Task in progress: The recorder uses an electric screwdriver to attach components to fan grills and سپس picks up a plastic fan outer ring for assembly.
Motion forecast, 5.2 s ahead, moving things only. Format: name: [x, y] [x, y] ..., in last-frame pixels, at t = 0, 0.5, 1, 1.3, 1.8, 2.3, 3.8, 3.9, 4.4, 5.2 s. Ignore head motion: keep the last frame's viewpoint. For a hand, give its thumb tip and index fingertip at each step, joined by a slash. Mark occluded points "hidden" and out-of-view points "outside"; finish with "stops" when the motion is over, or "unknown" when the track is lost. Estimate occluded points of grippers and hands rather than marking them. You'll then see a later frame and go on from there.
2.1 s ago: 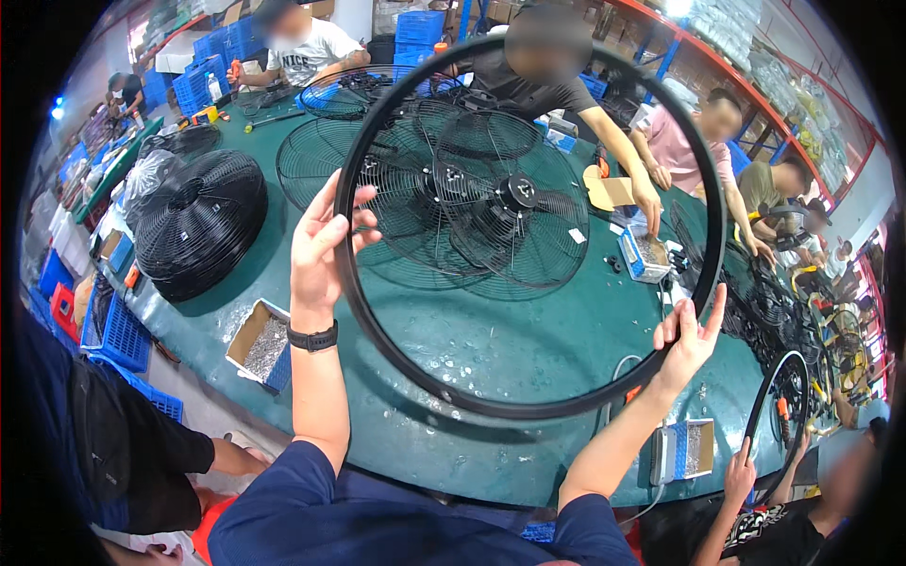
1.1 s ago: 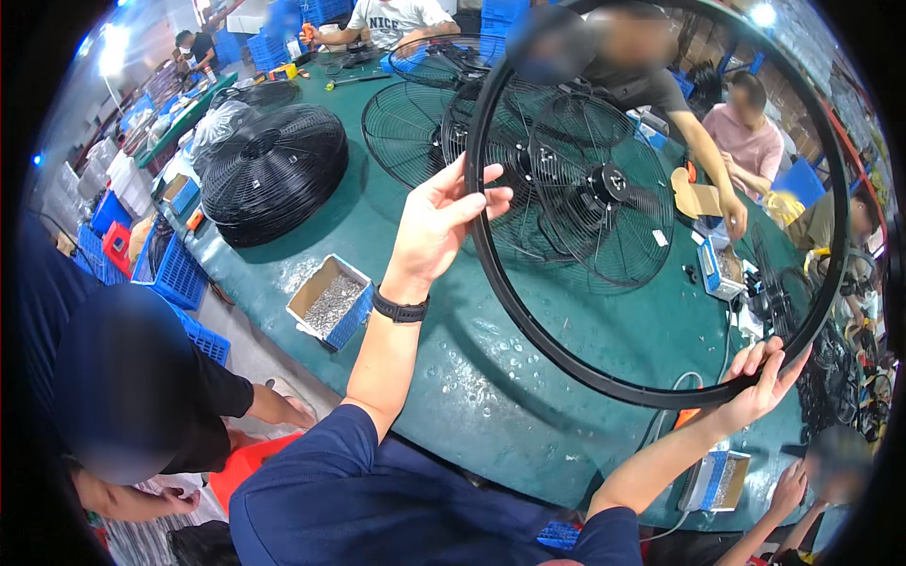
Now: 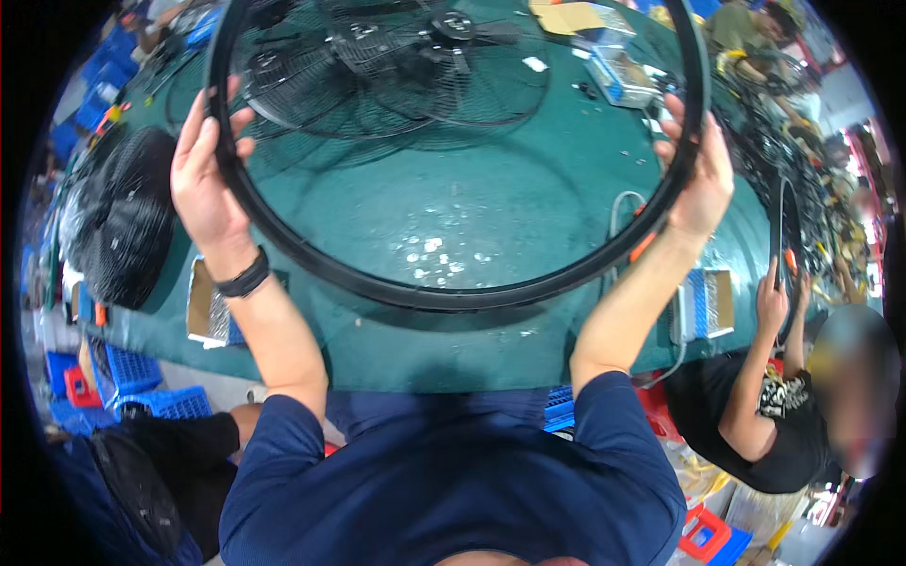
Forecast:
black plastic fan outer ring: [457, 92] [452, 73] [454, 73] [449, 83] [434, 95] [444, 108] [495, 85] [490, 83] [505, 106] [479, 123]
left hand: [200, 127]/[205, 88] [182, 141]/[202, 100] [175, 139]/[197, 97] [184, 132]/[205, 92] [199, 128]/[217, 90] [205, 132]/[222, 98] [298, 120]/[274, 72] [300, 121]/[277, 76] [313, 112]/[300, 68] [307, 100]/[312, 71]
right hand: [716, 128]/[689, 100] [734, 145]/[692, 91] [738, 143]/[686, 86] [740, 138]/[683, 83] [721, 124]/[665, 81] [706, 124]/[651, 81] [630, 215]/[644, 185] [627, 217]/[643, 187] [631, 217]/[635, 185] [635, 217]/[635, 189]

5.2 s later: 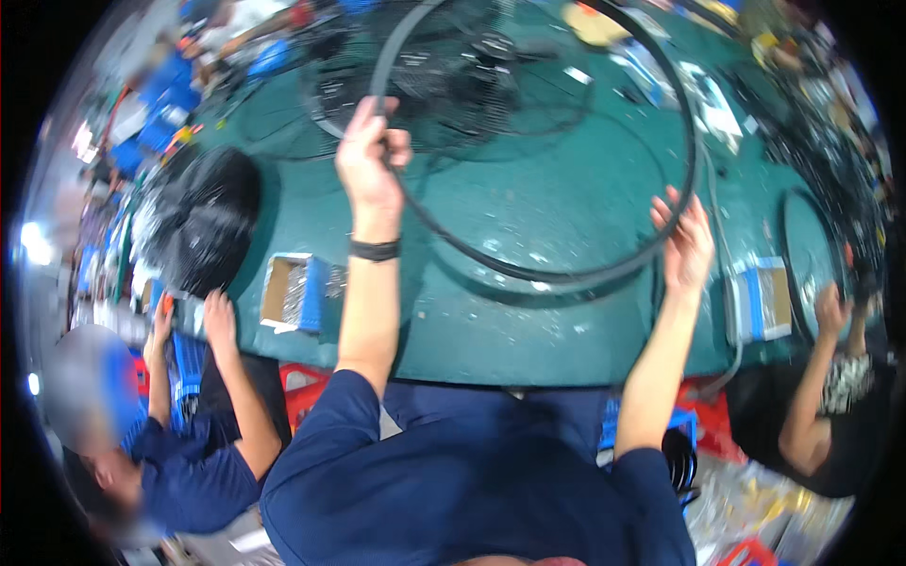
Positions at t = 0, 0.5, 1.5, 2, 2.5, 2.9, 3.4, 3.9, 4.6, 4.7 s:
black plastic fan outer ring: [535, 134] [528, 116] [634, 40] [643, 17] [648, 37] [621, 3] [674, 35] stops
left hand: [381, 118]/[383, 94] [375, 125]/[386, 100] [496, 45]/[484, 41] [566, 6]/[555, 9] [612, 56]/[613, 57] [600, 35]/[592, 35] [619, 224]/[626, 208] [580, 277]/[596, 249] [568, 251]/[585, 227] [570, 253]/[587, 228]
right hand: [689, 218]/[689, 192] [694, 225]/[699, 199] [647, 313]/[678, 285] [607, 349]/[623, 330] [612, 345]/[626, 329] [613, 344]/[623, 328] [621, 335]/[632, 321] [628, 374]/[631, 369] [643, 495]/[659, 507] [638, 501]/[655, 508]

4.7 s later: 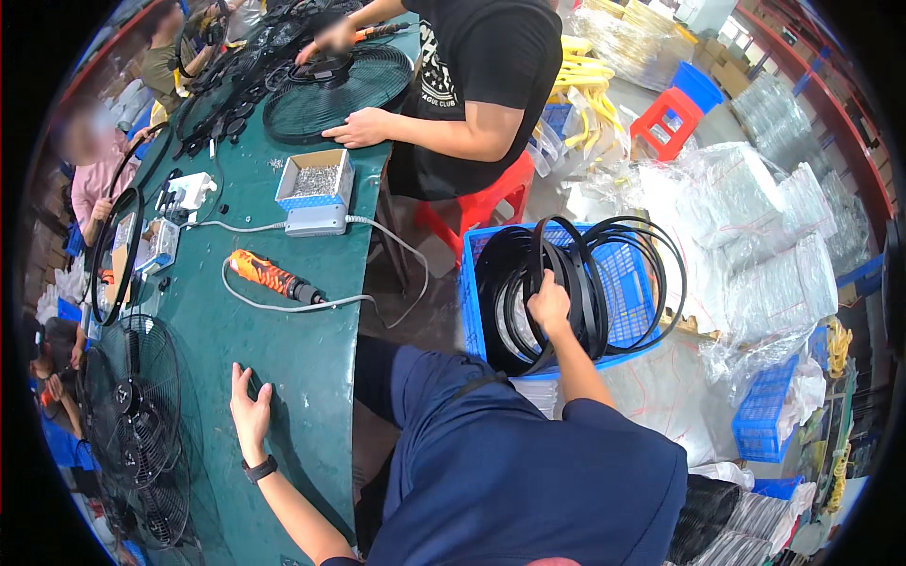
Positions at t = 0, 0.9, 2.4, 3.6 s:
black plastic fan outer ring: [569, 287] hidden [99, 389] [102, 401]
left hand: [263, 390]/[246, 369] [268, 382]/[253, 368] outside outside

